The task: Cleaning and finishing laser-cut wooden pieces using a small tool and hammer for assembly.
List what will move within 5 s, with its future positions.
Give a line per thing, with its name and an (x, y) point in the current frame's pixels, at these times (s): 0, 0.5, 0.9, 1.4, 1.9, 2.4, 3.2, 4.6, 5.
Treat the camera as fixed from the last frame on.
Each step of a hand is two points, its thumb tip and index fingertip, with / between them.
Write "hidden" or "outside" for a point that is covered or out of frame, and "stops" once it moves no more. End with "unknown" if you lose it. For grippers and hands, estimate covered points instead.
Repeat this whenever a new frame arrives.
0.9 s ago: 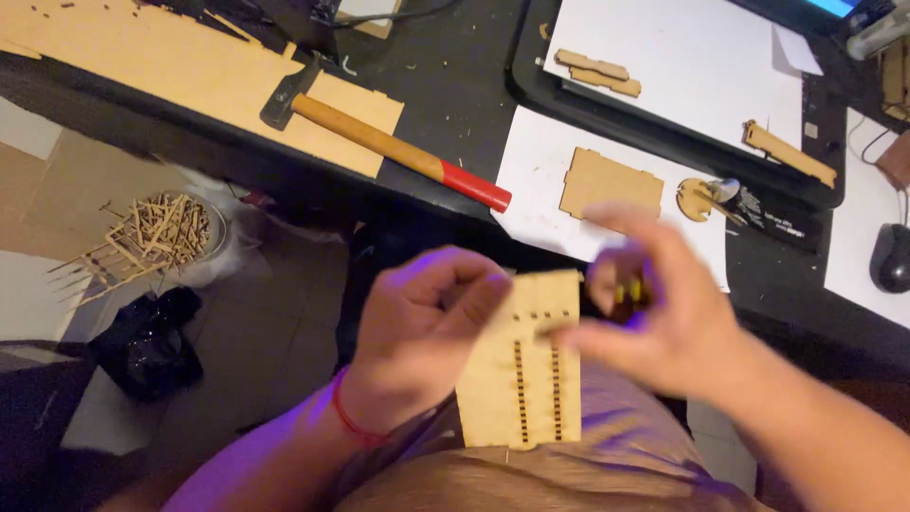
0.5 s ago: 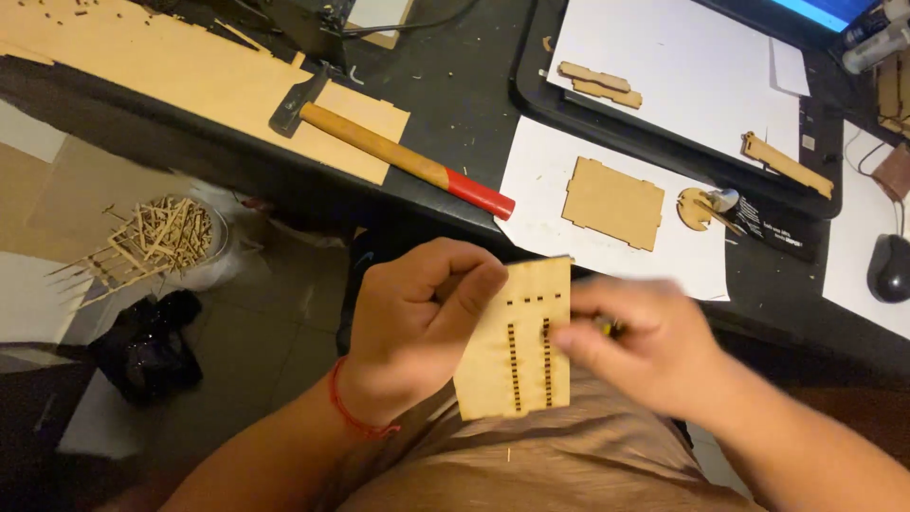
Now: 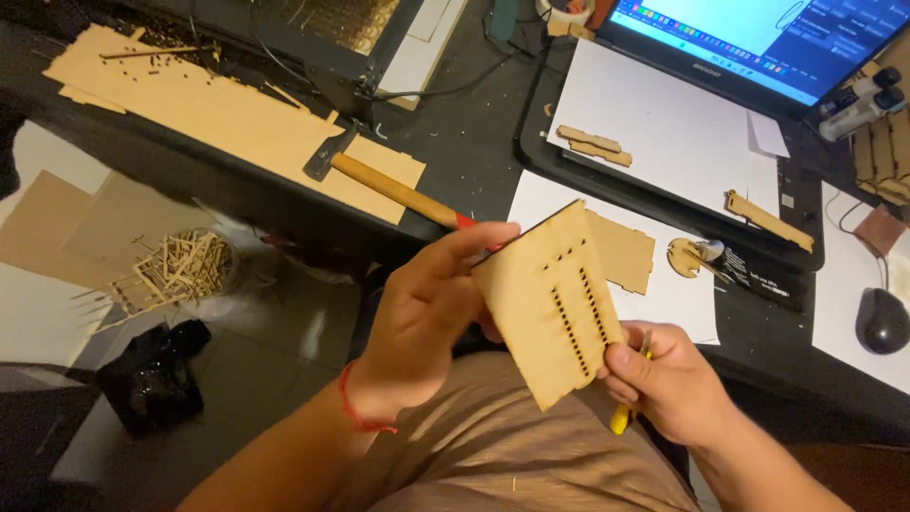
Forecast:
perforated engraved wooden panel: (552, 303) (530, 357) (536, 395) (510, 374) (505, 356) (499, 349) (501, 356) (555, 300) (650, 322)
yellow utility knife: (628, 398) (599, 384) (602, 333) (527, 415) (523, 434) (519, 454) (602, 366) (602, 360) (706, 407)
left hand: (476, 280)/(508, 236) (441, 211)/(504, 274) (515, 222)/(547, 306) (491, 210)/(516, 285) (490, 200)/(507, 275) (464, 194)/(494, 266) (477, 195)/(500, 268) (538, 221)/(540, 245) (627, 334)/(642, 323)
right hand: (611, 351)/(614, 379) (603, 347)/(553, 349) (591, 342)/(589, 322) (577, 429)/(544, 397) (571, 446)/(537, 418) (541, 445)/(528, 426) (554, 385)/(541, 301) (580, 352)/(575, 345) (673, 377)/(663, 388)

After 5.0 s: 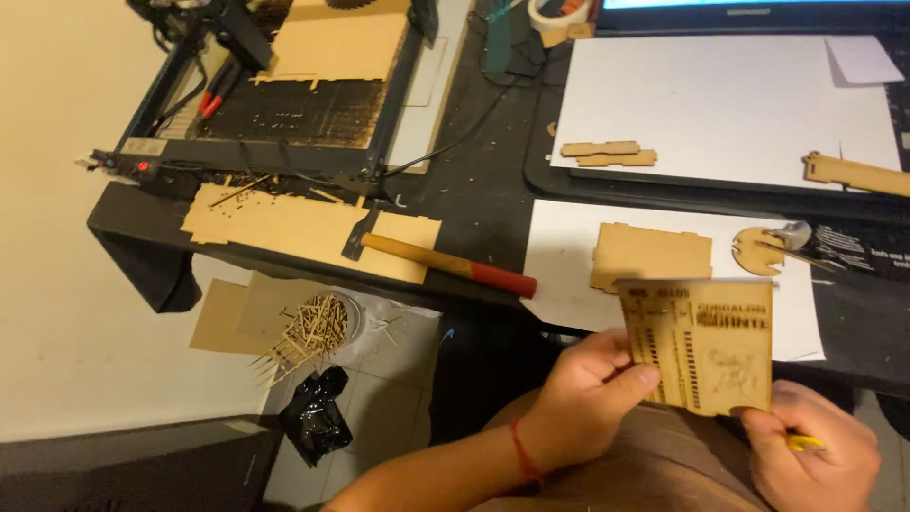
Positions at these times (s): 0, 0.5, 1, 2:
perforated engraved wooden panel: (697, 346) (521, 217) (540, 179) (497, 192)
yellow utility knife: (803, 442) (857, 424) (845, 394) (846, 319)
left hand: (654, 370)/(675, 353) (513, 178)/(484, 207) (503, 176)/(515, 175) (487, 175)/(477, 179)
right hand: (748, 406)/(746, 418) (795, 389)/(812, 416) (780, 366)/(806, 389) (837, 331)/(827, 301)

